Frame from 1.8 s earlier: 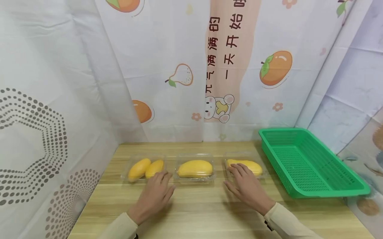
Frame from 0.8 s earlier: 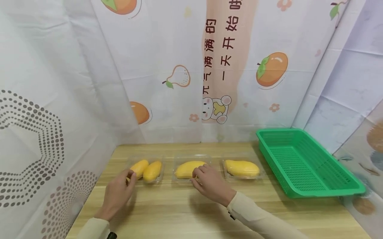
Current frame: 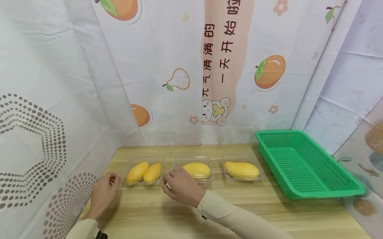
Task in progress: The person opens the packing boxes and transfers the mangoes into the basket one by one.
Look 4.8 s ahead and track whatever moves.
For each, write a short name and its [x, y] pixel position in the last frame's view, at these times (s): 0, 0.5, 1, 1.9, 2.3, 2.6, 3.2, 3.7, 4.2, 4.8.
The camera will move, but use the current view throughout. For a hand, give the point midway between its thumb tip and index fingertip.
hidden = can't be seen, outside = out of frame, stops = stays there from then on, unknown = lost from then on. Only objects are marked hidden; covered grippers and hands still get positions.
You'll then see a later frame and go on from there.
left hand: [115, 179] [114, 179] [113, 181] [118, 184] [118, 185] [119, 185] [119, 185] [118, 188] unknown
right hand: [161, 188] [147, 189] [136, 187] [125, 186] [128, 185] [128, 184] [124, 186] stops

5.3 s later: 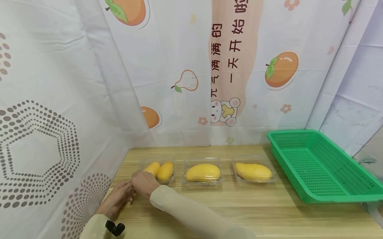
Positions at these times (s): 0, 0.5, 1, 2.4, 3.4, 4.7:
right hand: [133, 186] [132, 188] [131, 185] [145, 182] [160, 180] [157, 165]

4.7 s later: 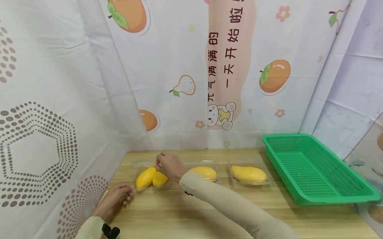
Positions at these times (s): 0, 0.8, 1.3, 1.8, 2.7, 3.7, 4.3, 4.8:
right hand: [154, 167] [164, 149] [166, 149] [169, 152] [172, 158] [162, 166] [155, 171] [152, 177]

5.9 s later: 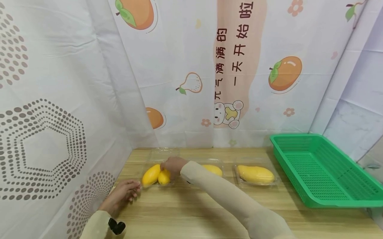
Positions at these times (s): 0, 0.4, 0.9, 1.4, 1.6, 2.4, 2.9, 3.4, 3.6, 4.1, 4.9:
small yellow mango: [165, 176] [164, 176] [165, 176] [162, 175] [162, 174] [162, 171] [167, 167] [176, 162] [179, 162] [187, 161] [197, 159]
right hand: [163, 178] [162, 179] [163, 180] [161, 179] [161, 179] [161, 175] [166, 171] [175, 166] [178, 165] [186, 164] [197, 162]

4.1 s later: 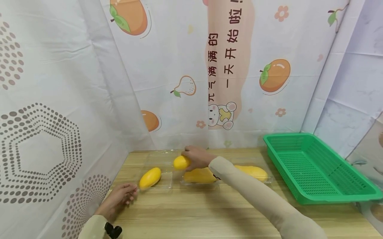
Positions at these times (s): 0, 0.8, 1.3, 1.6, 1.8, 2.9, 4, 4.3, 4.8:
small yellow mango: [183, 162] [192, 160] [200, 158] [204, 157] [207, 157] [220, 155] [233, 154] [238, 154] [244, 155]
right hand: [182, 165] [192, 163] [199, 161] [204, 160] [206, 160] [219, 159] [233, 158] [238, 159] [245, 158]

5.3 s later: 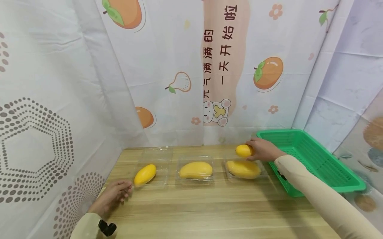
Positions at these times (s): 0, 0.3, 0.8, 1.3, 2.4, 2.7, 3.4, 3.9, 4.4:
small yellow mango: [245, 151] [251, 152] [255, 150] [261, 148] [282, 153] [287, 157] [293, 172] [296, 178] [296, 179]
right hand: [246, 155] [251, 155] [255, 154] [262, 151] [283, 157] [287, 162] [293, 176] [297, 183] [297, 183]

